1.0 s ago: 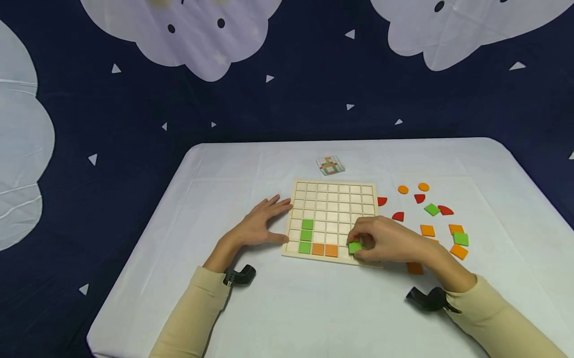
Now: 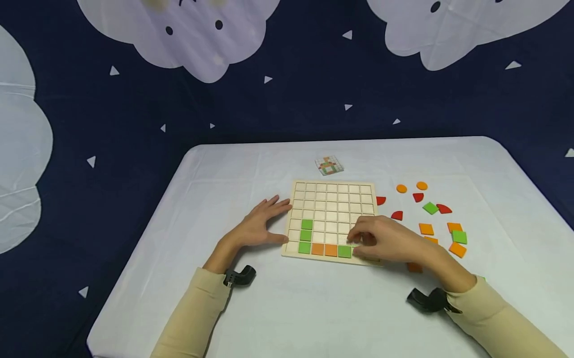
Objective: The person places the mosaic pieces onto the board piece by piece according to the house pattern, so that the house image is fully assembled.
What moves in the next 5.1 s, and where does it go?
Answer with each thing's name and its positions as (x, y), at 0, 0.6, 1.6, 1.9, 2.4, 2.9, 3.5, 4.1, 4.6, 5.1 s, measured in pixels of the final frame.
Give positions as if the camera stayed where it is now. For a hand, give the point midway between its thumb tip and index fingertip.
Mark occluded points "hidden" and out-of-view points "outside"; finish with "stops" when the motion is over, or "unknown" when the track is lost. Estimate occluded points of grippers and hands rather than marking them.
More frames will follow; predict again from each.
green square tile: (459, 237) hidden (471, 237) (470, 237) (442, 227) (402, 225) (361, 229) (347, 238) stops
right hand: (353, 249) (411, 238) (470, 238) (468, 238) (443, 230) (402, 227) (362, 230) (343, 241) (341, 243) (361, 230)

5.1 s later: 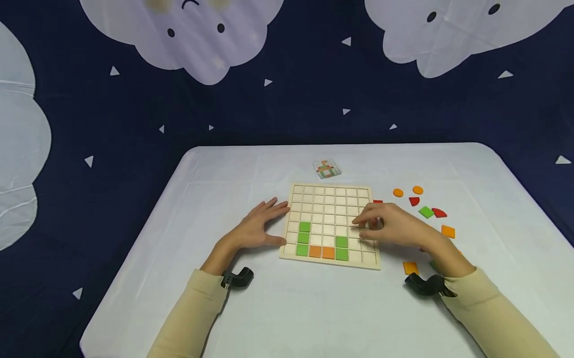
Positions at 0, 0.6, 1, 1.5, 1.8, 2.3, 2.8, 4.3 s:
green square tile: (426, 212) (426, 212) (425, 211) (427, 212) (425, 213) (417, 210) (393, 211) (345, 229)
right hand: (358, 232) (408, 211) (423, 212) (425, 214) (425, 215) (416, 213) (393, 213) (343, 230)

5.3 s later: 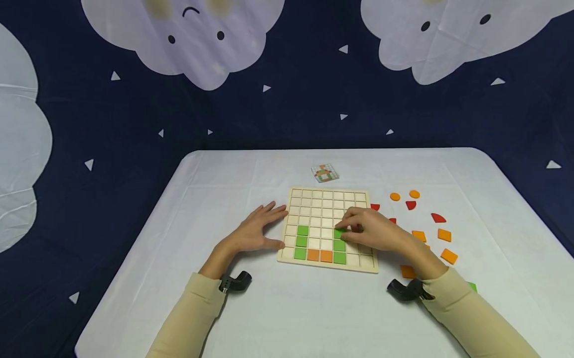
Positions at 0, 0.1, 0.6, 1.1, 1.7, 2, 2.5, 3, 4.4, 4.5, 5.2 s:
red quarter-circle tile: (393, 220) (393, 220) (393, 220) (393, 220) (393, 220) (393, 220) (391, 222) (385, 220) (353, 221) stops
right hand: (340, 234) (343, 232) (375, 218) (409, 223) (415, 226) (406, 220) (393, 221) (385, 223) (351, 225) (351, 225) (359, 225)

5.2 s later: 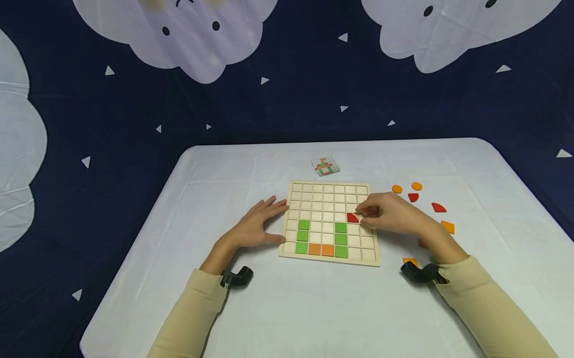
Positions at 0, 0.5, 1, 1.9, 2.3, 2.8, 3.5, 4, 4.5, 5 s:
orange square tile: (410, 262) (410, 262) (410, 262) (400, 246) (399, 244) (388, 232) (360, 215) (345, 214) (342, 217) (340, 218)
right hand: (360, 219) (382, 224) (400, 249) (396, 240) (400, 245) (390, 234) (363, 217) (345, 217) stops

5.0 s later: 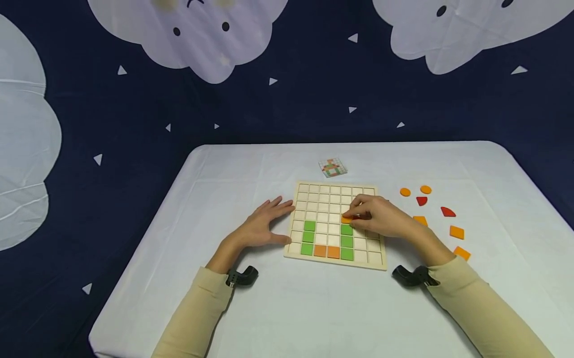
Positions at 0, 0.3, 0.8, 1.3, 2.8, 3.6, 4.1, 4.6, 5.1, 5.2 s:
orange square tile: (421, 220) (421, 220) (421, 220) (421, 220) (412, 215) (383, 209) (366, 210) (345, 212) (337, 216) (335, 217)
right hand: (348, 221) (348, 221) (367, 216) (398, 212) (413, 217) (384, 211) (369, 210) (347, 212) (337, 218) (336, 218)

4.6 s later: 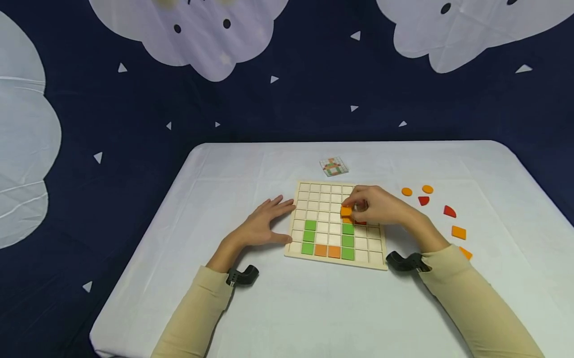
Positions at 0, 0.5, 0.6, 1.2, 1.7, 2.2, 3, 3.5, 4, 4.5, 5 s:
orange square tile: (346, 212) (338, 216) stops
orange square tile: (458, 233) (458, 233) (458, 233) (458, 233) (458, 233) (458, 233) hidden hidden (460, 231) (451, 228) (431, 221)
right hand: (348, 211) (338, 217) (337, 218) (336, 218) (340, 213) (372, 214) (418, 223) (444, 226) (459, 233) (450, 231) (430, 223)

